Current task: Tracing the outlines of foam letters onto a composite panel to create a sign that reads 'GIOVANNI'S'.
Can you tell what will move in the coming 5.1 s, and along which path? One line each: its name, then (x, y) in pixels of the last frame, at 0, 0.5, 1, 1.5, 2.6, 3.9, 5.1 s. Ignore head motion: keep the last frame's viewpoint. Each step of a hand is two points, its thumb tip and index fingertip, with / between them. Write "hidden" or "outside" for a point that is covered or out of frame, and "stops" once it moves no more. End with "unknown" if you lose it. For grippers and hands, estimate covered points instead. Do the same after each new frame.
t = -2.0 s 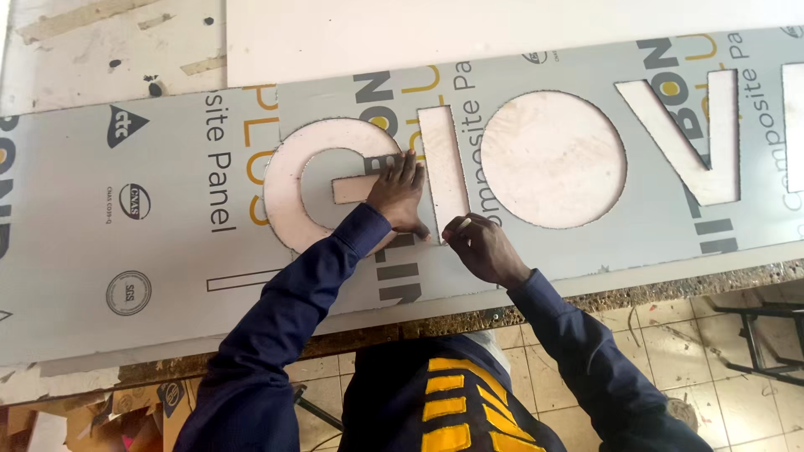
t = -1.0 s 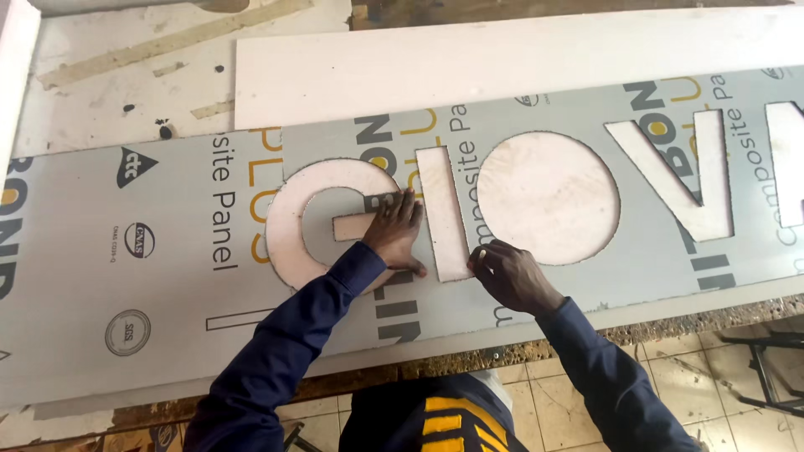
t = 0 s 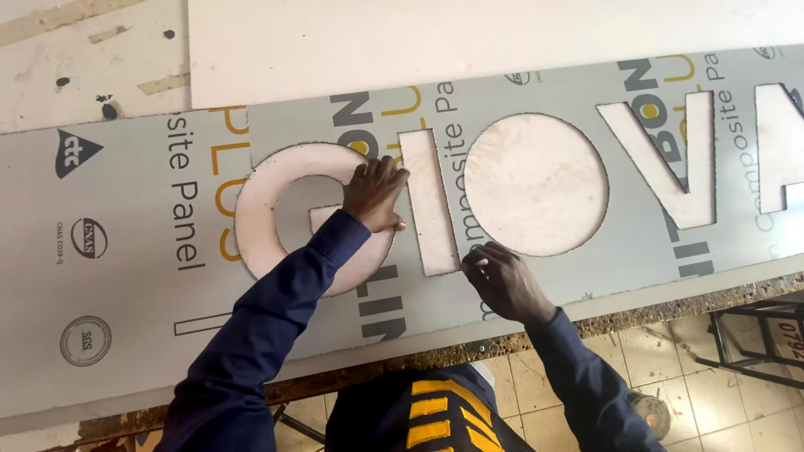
small white pencil: (476, 264) (461, 188) (444, 125) (441, 110) (468, 252) (486, 261) (501, 139)
left hand: (402, 230)/(404, 180) (402, 231)/(391, 157) (404, 229)/(392, 155) (402, 229)/(391, 155) (402, 232)/(391, 157) (456, 219)/(455, 166) (460, 220)/(457, 156)
right hand: (463, 260)/(462, 269) (446, 193)/(451, 201) (435, 134)/(439, 136) (434, 115)/(433, 116) (458, 257)/(467, 267) (474, 264)/(477, 269) (493, 140)/(489, 137)

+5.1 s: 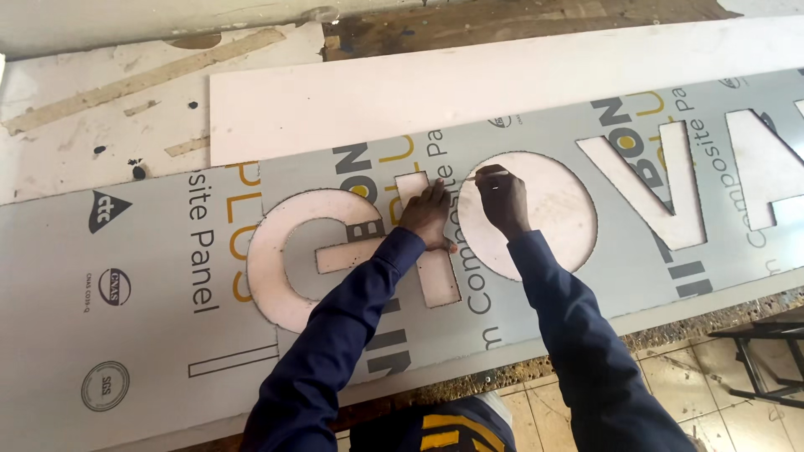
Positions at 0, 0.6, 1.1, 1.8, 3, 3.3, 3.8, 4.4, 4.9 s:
small white pencil: (485, 176) (479, 185) (476, 194) (478, 207) (485, 228) (493, 236) (507, 243) (509, 249) (510, 255)
left hand: (455, 253)/(447, 194) (457, 252)/(448, 193) (459, 253)/(448, 194) (459, 250)/(447, 194) (466, 259)/(449, 192) (468, 258)/(448, 195) (466, 246)/(454, 200) (482, 281)/(458, 215) (486, 281)/(458, 216)
right hand: (477, 177)/(474, 175) (469, 185)/(467, 187) (467, 194)/(466, 196) (467, 207)/(466, 209) (472, 229)/(471, 238) (481, 239)/(479, 247) (491, 252)/(491, 260) (494, 254)/(487, 255) (500, 261)/(499, 265)

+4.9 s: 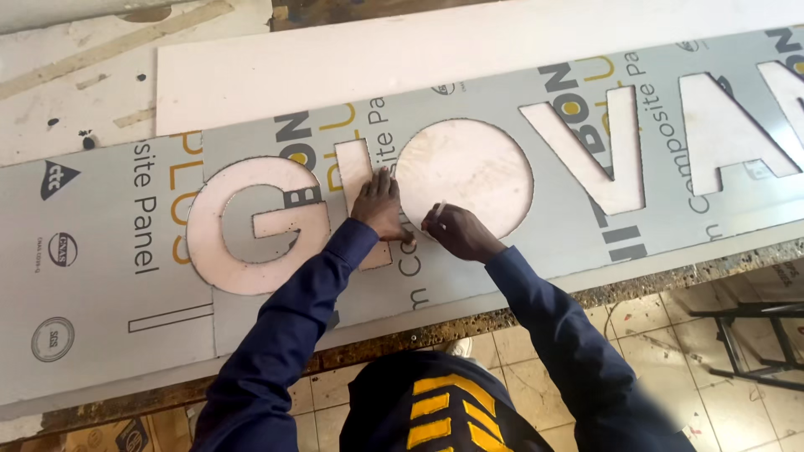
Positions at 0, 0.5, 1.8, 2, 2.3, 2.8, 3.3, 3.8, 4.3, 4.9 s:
small white pencil: (435, 216) (449, 220) (508, 226) (501, 228) (516, 221) (538, 201) (541, 195) (489, 233) (539, 200) (542, 155)
left hand: (417, 243)/(394, 180) (412, 240)/(412, 230) (415, 244)/(391, 186) (407, 229)/(391, 191) (395, 206)/(391, 190) (395, 200)/(391, 175) (394, 206)/(389, 175) (396, 209)/(389, 170) stops
right hand: (423, 222)/(426, 226) (437, 231)/(438, 233) (495, 234)/(494, 236) (487, 233)/(490, 236) (504, 227)/(507, 229) (528, 206)/(529, 208) (527, 199)/(529, 203) (483, 235)/(487, 243) (528, 203)/(529, 207) (527, 158)/(535, 170)

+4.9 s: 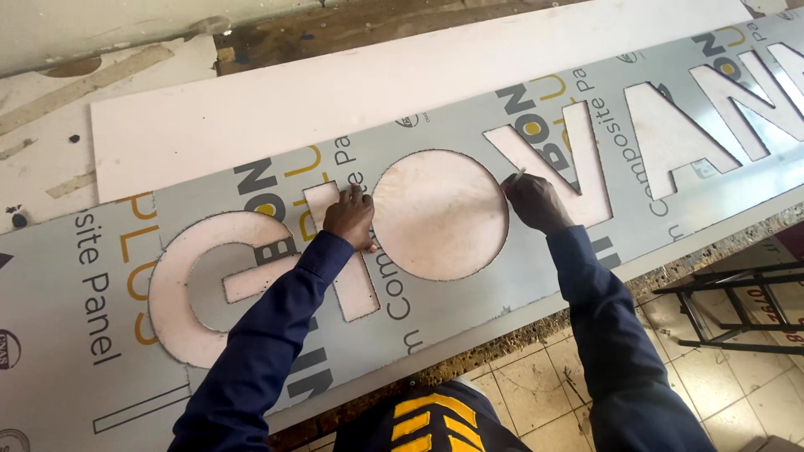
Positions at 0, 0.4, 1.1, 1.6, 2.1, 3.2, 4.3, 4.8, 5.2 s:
small white pencil: (514, 180) (518, 182) (470, 142) (423, 137) (387, 166) (489, 147) (539, 212) (559, 212) (559, 220)
right hand: (500, 184)/(508, 193) (501, 184)/(506, 191) (461, 144)/(460, 147) (420, 142)/(416, 147) (379, 172)/(377, 172) (479, 150)/(475, 154) (527, 199)/(521, 185) (540, 203)/(530, 192) (548, 207)/(536, 195)

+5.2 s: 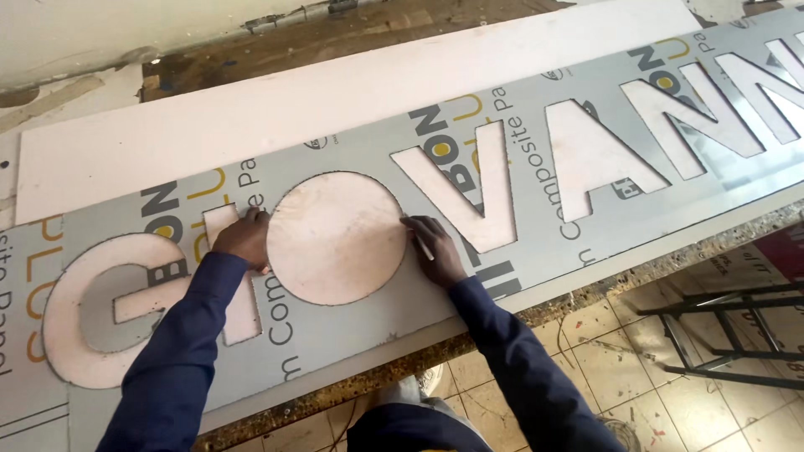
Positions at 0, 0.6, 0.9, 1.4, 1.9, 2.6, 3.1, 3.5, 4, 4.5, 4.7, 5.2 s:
small white pencil: (422, 246) (425, 247) (429, 236) (430, 146) (435, 142) (409, 142) (423, 137) (405, 144) (400, 145) (402, 145) (407, 149) (433, 181)
left hand: (265, 267)/(263, 225) (402, 205)/(375, 161) (401, 207)/(380, 159) (399, 207)/(378, 159) (401, 208)/(378, 160) (403, 208)/(380, 161) (403, 210)/(380, 162) (402, 210)/(379, 161) (401, 207)/(381, 162) (404, 204)/(380, 162) (404, 204)/(380, 162) (407, 205)/(393, 169)
right hand: (409, 233)/(400, 220) (409, 232)/(400, 223) (411, 223)/(404, 215) (416, 149)/(418, 148) (425, 143)/(422, 142) (400, 143)/(397, 147) (415, 139)/(412, 141) (395, 145)/(394, 149) (391, 148)/(392, 148) (392, 148)/(393, 148) (399, 153)/(398, 153) (427, 184)/(429, 184)

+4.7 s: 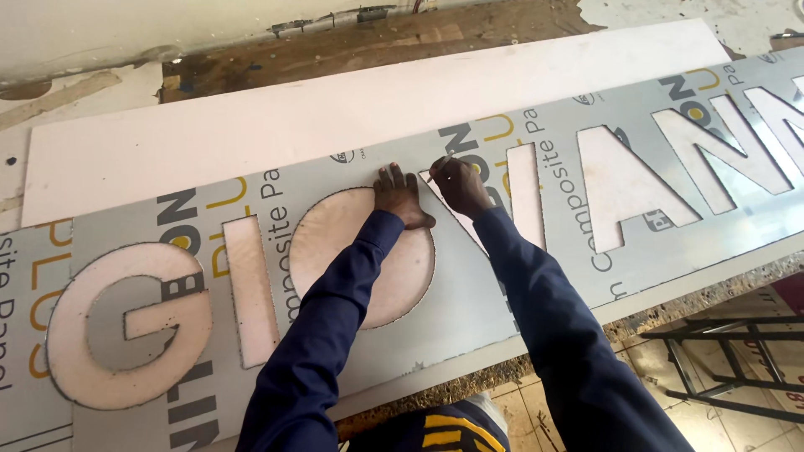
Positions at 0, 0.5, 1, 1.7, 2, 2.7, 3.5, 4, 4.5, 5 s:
small white pencil: (441, 167) (468, 203) (490, 223) (496, 227) (506, 236) (534, 266) (557, 269) (574, 259) (551, 266) (556, 271)
left hand: (433, 223)/(408, 177) (435, 224)/(422, 185) (463, 241)/(423, 182) (466, 246)/(444, 210) (477, 271)/(446, 210) stops
right hand: (433, 171)/(431, 170) (462, 206)/(463, 205) (483, 226)/(484, 229) (488, 231)/(491, 236) (494, 241)/(496, 246) (530, 270)/(524, 270) (549, 274)/(541, 271) (566, 265)/(565, 263) (545, 271)/(545, 272) (547, 278)/(540, 279)

